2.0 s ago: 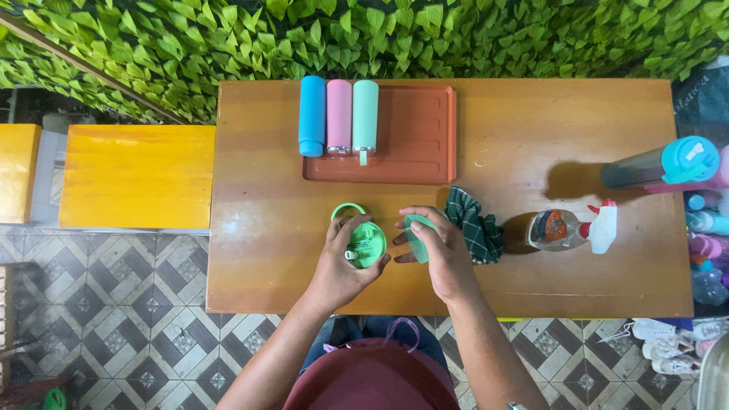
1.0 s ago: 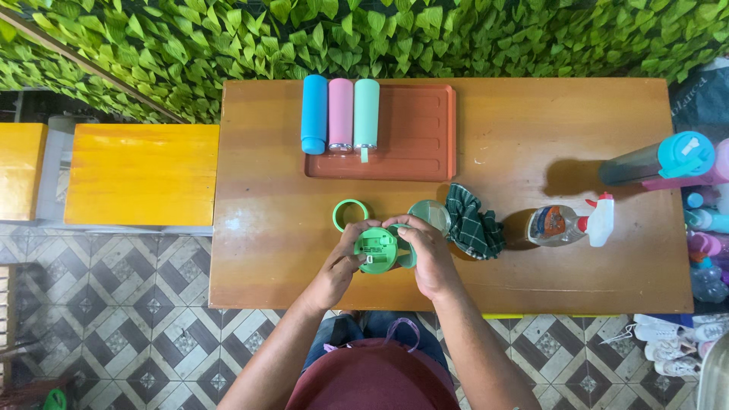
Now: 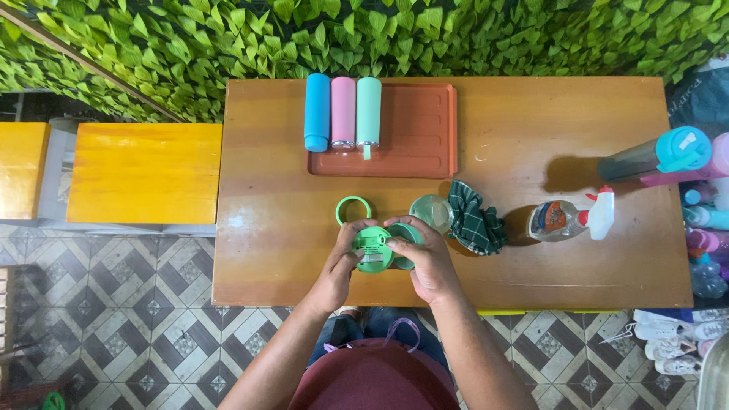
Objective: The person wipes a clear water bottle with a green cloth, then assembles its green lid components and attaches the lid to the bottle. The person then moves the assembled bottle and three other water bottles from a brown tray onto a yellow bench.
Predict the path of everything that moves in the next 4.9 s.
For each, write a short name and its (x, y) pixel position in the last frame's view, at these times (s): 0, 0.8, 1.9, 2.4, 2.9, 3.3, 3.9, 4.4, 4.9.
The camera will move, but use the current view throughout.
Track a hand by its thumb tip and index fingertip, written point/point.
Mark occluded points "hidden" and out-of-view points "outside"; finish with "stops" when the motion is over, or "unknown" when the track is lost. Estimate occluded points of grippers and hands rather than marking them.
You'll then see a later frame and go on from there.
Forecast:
green lid disc with spout: (372, 249) (373, 255) (357, 251) (353, 247) (357, 243) stops
translucent green dome cap: (404, 246) (397, 245) (365, 251) (358, 246) (358, 245) (357, 243) (362, 242) stops
left hand: (361, 254)/(373, 222) (365, 245)/(374, 233) (351, 244)/(356, 229) (337, 242)/(353, 227) (341, 239)/(355, 227) (348, 238)/(355, 230) (344, 227)/(360, 223) (343, 251)/(357, 235) (342, 249)/(352, 233)
right hand: (391, 243)/(390, 225) (379, 249)/(381, 233) (355, 257)/(370, 225) (339, 261)/(359, 222) (372, 246)/(367, 230) (371, 249)/(361, 239) (353, 263)/(368, 218) (353, 257)/(379, 219) (350, 266)/(370, 222)

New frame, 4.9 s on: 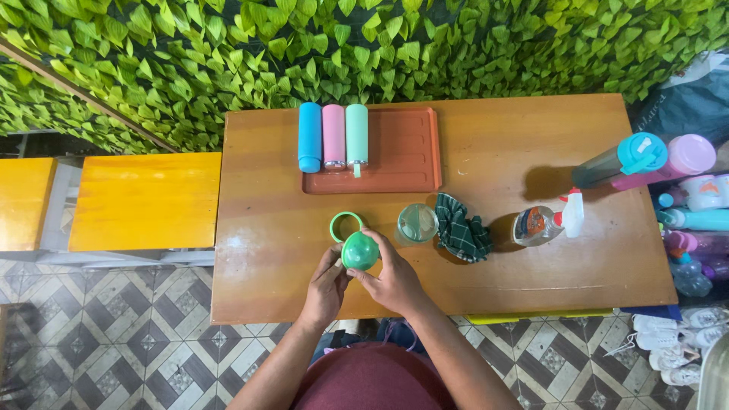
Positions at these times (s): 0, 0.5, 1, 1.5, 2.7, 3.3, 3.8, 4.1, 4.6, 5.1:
green lid disc with spout: (357, 251) (351, 248) (348, 249) (346, 247) (353, 253) (353, 252) (342, 255) (351, 253) (364, 250) (376, 247)
translucent green dome cap: (361, 252) (358, 250) (353, 252) (351, 252) (357, 254) (355, 252) (342, 255) (344, 253) (351, 259) (383, 247)
left hand: (340, 258)/(350, 243) (337, 256)/(350, 237) (334, 258)/(348, 236) (339, 253)/(346, 231) (338, 244)/(359, 237) (333, 242)/(360, 240) (325, 235)/(349, 238) (338, 241)/(358, 242) (345, 242)/(366, 237) (335, 233)/(341, 240)
right hand: (349, 271)/(365, 229) (347, 271)/(364, 232) (346, 272)/(358, 232) (348, 275)/(358, 231) (342, 263)/(364, 234) (339, 260)/(364, 236) (340, 262)/(356, 239) (344, 256)/(340, 234) (361, 243)/(350, 233) (392, 226)/(374, 232)

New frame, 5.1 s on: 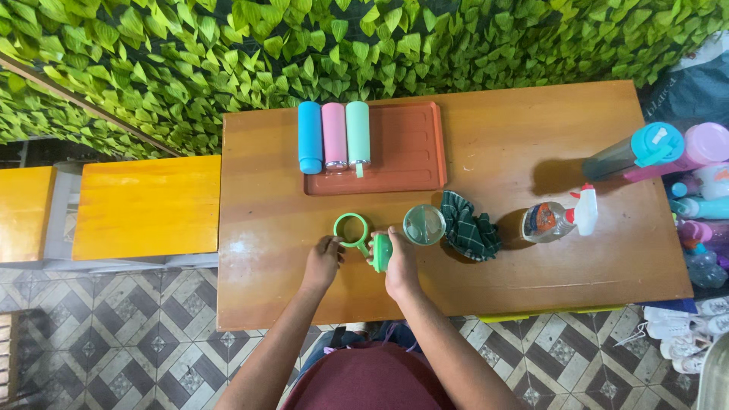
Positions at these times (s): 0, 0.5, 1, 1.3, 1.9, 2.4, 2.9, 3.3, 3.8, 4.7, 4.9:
green lid disc with spout: (378, 252) (379, 255) (375, 252) (363, 253) (358, 249) (358, 251) (361, 260) (352, 262) (359, 259) stops
translucent green dome cap: (385, 252) (386, 255) (379, 251) (362, 252) (358, 247) (358, 252) (364, 261) (355, 263) (365, 264) hidden hidden
green lid ring with loop handle: (351, 230) (344, 231) (351, 246) (362, 248) (358, 245) (358, 246) (362, 257) (354, 261) (359, 259) (364, 261) (364, 265)
left hand: (336, 238)/(342, 244) (332, 232)/(328, 222) (342, 240)/(351, 240) (345, 237)/(351, 238) (335, 240)/(348, 238) (334, 243)/(350, 240) (334, 251)/(353, 247) (332, 249)/(355, 246) (348, 263)/(357, 245) (378, 283)/(356, 236) (377, 286)/(352, 238)
right hand: (393, 230)/(376, 236) (397, 243)/(378, 237) (373, 243)/(382, 238) (381, 238)/(371, 237) (369, 247)/(362, 239) (373, 250)/(368, 238) (379, 249)/(372, 238) (347, 285)/(370, 239) (351, 285)/(372, 237) (385, 247)/(363, 246) (380, 255)/(360, 251)

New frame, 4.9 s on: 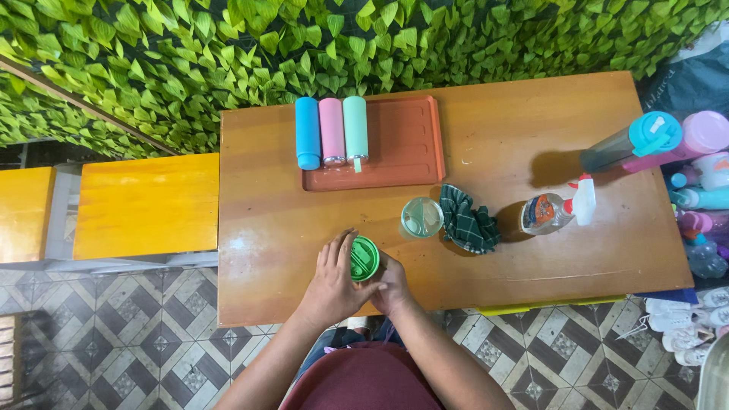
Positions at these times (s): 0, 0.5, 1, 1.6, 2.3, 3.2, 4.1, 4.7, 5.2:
left hand: (375, 281)/(350, 233) (346, 259)/(349, 252) (335, 252)/(337, 246) (340, 257)/(347, 246) (339, 257)/(346, 253) (349, 267)/(346, 240) (342, 267)/(347, 248) (340, 264)/(350, 250) (335, 255)/(348, 249)
right hand: (379, 250)/(359, 246) (374, 249)/(355, 251) (361, 267)/(355, 243) (364, 262)/(359, 236) (345, 284)/(358, 240) (358, 266)/(361, 236) (369, 251)/(369, 242) (365, 252)/(365, 244) (371, 246)/(373, 240)

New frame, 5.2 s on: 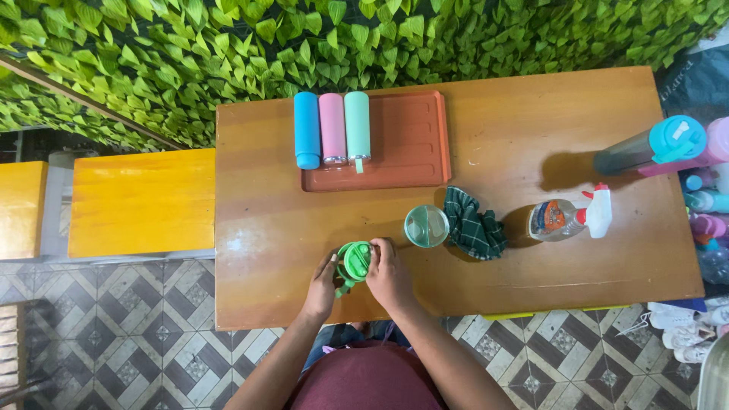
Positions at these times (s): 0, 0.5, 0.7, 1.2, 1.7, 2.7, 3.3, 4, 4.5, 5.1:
green lid disc with spout: (358, 260) (361, 252) (358, 249) (352, 253) (350, 255) hidden (330, 267) (317, 271) (321, 272) (329, 270)
translucent green dome cap: hidden hidden hidden (358, 254) (352, 256) (349, 273) (366, 233) (369, 220) stops
green lid ring with loop handle: (349, 264) (348, 255) (351, 254) (351, 254) (351, 254) (351, 254) (351, 254) (351, 254) (355, 255) (363, 249)
left hand: (335, 257)/(347, 250) (337, 255)/(329, 239) (357, 267)/(345, 233) (343, 245)/(355, 246) (332, 239)/(360, 261) (339, 247)/(358, 258) (316, 243)/(346, 263) (302, 249)/(334, 264) (305, 250)/(339, 266) (313, 250)/(345, 261)
right hand: (371, 250)/(374, 243) (373, 243)/(378, 237) (369, 243)/(376, 234) (371, 237)/(363, 237) (368, 242)/(365, 240) (344, 273)/(351, 247) (360, 231)/(369, 215) (351, 227)/(375, 206) (367, 253)/(378, 253) (373, 248)/(381, 245)

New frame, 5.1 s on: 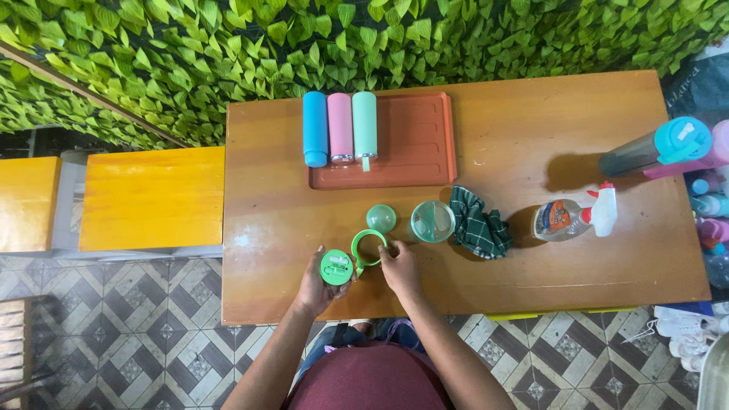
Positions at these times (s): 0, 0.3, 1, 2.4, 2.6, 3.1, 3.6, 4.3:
green lid disc with spout: (336, 266) (346, 260) (355, 253) (358, 254) (357, 253) (356, 255) (353, 254) (344, 259)
green lid ring with loop handle: (369, 247) (362, 244) (356, 252) (357, 249) (357, 251) (357, 255) (353, 254) (344, 259)
left hand: (320, 246)/(352, 259) (329, 243)/(356, 248) (330, 240)/(358, 246) (350, 255)/(355, 251) (345, 254)/(353, 251) (337, 250)/(347, 250) (330, 248)/(345, 248) (318, 254)/(336, 250)
right hand: (380, 246)/(387, 244) (365, 259)/(374, 245) (355, 275)/(354, 259) (367, 249)/(372, 251) (367, 249)/(372, 252) (351, 281)/(368, 237) (363, 265)/(364, 235) (365, 258)/(354, 245)

